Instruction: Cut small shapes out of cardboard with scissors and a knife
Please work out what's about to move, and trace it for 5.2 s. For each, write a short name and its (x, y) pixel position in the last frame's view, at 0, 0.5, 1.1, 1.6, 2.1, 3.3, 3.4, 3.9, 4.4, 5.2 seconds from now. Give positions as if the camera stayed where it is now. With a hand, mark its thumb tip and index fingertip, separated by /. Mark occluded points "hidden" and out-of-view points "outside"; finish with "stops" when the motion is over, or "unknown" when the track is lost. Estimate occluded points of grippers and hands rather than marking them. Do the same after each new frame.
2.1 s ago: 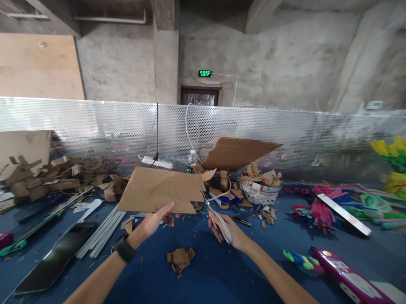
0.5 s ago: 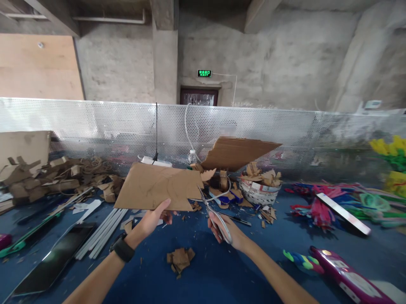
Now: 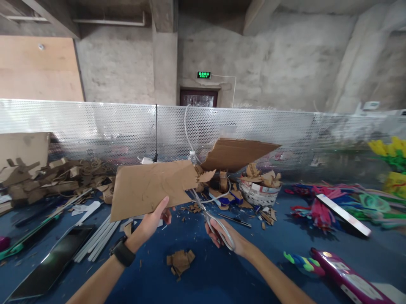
notched brown cardboard sheet: (153, 189) (161, 191) (161, 191) (163, 191) (165, 192) (164, 191) (164, 190) (168, 193) stops
white-handled scissors: (207, 216) (204, 216) (204, 216) (204, 217) (206, 217) (205, 218) (205, 218) (206, 220) (206, 222) (206, 224)
left hand: (169, 196)/(174, 206) (176, 203)/(180, 217) (177, 203)/(181, 215) (176, 203)/(182, 219) (179, 205)/(183, 220) (179, 206)/(184, 221) (179, 205)/(185, 218) (182, 208)/(190, 222) (181, 207)/(189, 225) (180, 209)/(186, 227)
right hand: (209, 217)/(209, 234) (207, 220)/(208, 236) (202, 222)/(211, 238) (201, 223)/(210, 238) (206, 230)/(211, 238) (196, 222)/(206, 239) (197, 222)/(204, 238) (198, 220)/(203, 244) (195, 225)/(198, 237) (197, 224)/(199, 241)

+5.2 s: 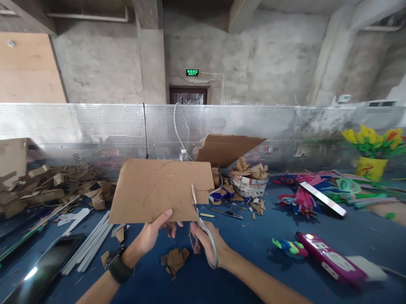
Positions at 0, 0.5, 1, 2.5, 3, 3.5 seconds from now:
notched brown cardboard sheet: (160, 191) (162, 191) (164, 194) (166, 194) stops
white-handled scissors: (199, 220) (199, 222) (201, 223) (201, 226) stops
left hand: (172, 207)/(179, 225) (174, 209)/(181, 225) (176, 211)/(184, 232) (177, 212)/(184, 233) (179, 214)/(187, 237) (178, 212)/(186, 231)

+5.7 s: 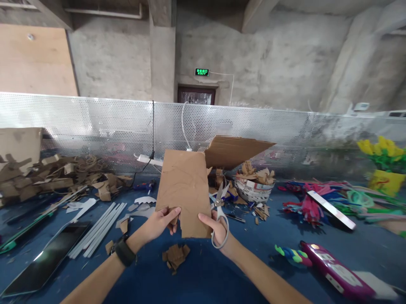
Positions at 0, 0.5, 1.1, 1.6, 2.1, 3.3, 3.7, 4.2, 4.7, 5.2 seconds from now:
notched brown cardboard sheet: (184, 189) (198, 180) (186, 186) (168, 173) (125, 198) (127, 209) stops
white-handled scissors: (219, 209) (229, 209) (220, 203) (217, 203) (210, 206) (198, 223) (197, 222) (196, 223) stops
small brown cardboard piece: hidden hidden (163, 202) (153, 190) (154, 196) (178, 205) (178, 207) stops
left hand: (181, 207)/(177, 219) (174, 205)/(171, 208) (169, 202)/(167, 204) (160, 188)/(158, 189) (161, 193)/(159, 197) (180, 204)/(179, 206) (184, 207)/(178, 219) (182, 208)/(175, 218) (180, 207)/(175, 215) (181, 210)/(178, 218)
right hand: (199, 214)/(196, 208) (211, 202)/(207, 197) (201, 211)/(200, 205) (205, 203)/(207, 207) (201, 209)/(205, 212) (196, 229)/(200, 242) (193, 229)/(203, 243) (190, 230)/(204, 243) (186, 230)/(201, 245) (185, 232)/(201, 244)

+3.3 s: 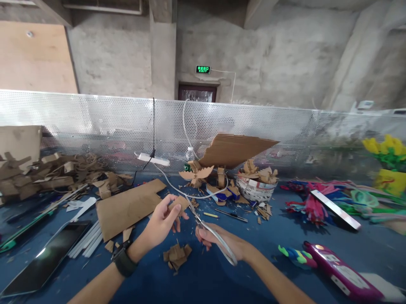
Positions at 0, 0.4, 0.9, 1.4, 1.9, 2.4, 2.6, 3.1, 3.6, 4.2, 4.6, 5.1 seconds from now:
small brown cardboard piece: (180, 204) (179, 207) (178, 207) (177, 206) (178, 207) (174, 204) (171, 200) (172, 202) (172, 201) (174, 201) stops
left hand: (182, 203)/(181, 206) (186, 206)/(179, 219) (184, 208)/(177, 217) (182, 207)/(177, 215) (183, 210)/(180, 217) (179, 205)/(172, 210) (175, 200)/(168, 207) (179, 204)/(176, 207) (177, 202)/(169, 207) (173, 195)/(176, 205) (178, 198)/(174, 203) (181, 199)/(179, 202)
right hand: (198, 230)/(202, 243) (195, 229)/(205, 243) (192, 230)/(206, 243) (188, 230)/(203, 245) (186, 232)/(203, 244) (187, 230)/(207, 242) (186, 235)/(206, 247) (195, 223)/(209, 248) (193, 227)/(200, 244) (192, 229)/(202, 244) stops

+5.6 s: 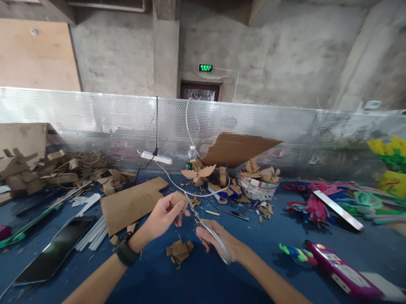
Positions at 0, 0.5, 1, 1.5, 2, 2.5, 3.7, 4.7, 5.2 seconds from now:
white-handled scissors: (198, 220) (198, 220) (198, 221) (203, 214) (198, 222) (197, 223) (197, 223) (196, 222) (200, 217)
left hand: (186, 200)/(184, 208) (187, 201)/(185, 208) (188, 201)/(185, 210) (187, 200)/(184, 208) (186, 200)/(180, 211) (187, 201)/(180, 213) (185, 201)/(179, 214) (189, 204)/(183, 216) (186, 203)/(188, 208)
right hand: (196, 227)/(203, 240) (195, 227)/(205, 241) (189, 228)/(201, 238) (196, 216)/(207, 237) (194, 229)/(204, 241) (195, 232)/(201, 241) (188, 229)/(198, 244) (185, 230)/(197, 244) (197, 219)/(205, 243)

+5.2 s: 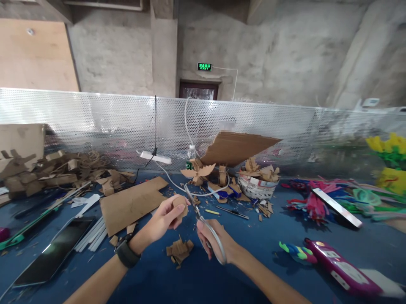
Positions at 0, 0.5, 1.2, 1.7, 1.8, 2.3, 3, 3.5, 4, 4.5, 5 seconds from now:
small brown cardboard piece: (181, 206) (181, 208) (179, 199) (179, 198) (179, 198) (178, 198) (180, 193) stops
left hand: (185, 202)/(188, 207) (185, 199)/(184, 212) (184, 198)/(175, 208) (184, 197)/(179, 206) (184, 198)/(178, 207) (185, 199)/(176, 207) (185, 197)/(180, 207) (183, 198)/(179, 213) stops
right hand: (197, 218)/(205, 242) (195, 224)/(199, 242) (195, 225)/(201, 244) (196, 224)/(200, 244) (196, 225)/(200, 245) (197, 225)/(200, 245) (197, 224)/(202, 246) (196, 224)/(201, 246) (194, 226)/(202, 245) (191, 229)/(203, 244) (189, 227)/(200, 241)

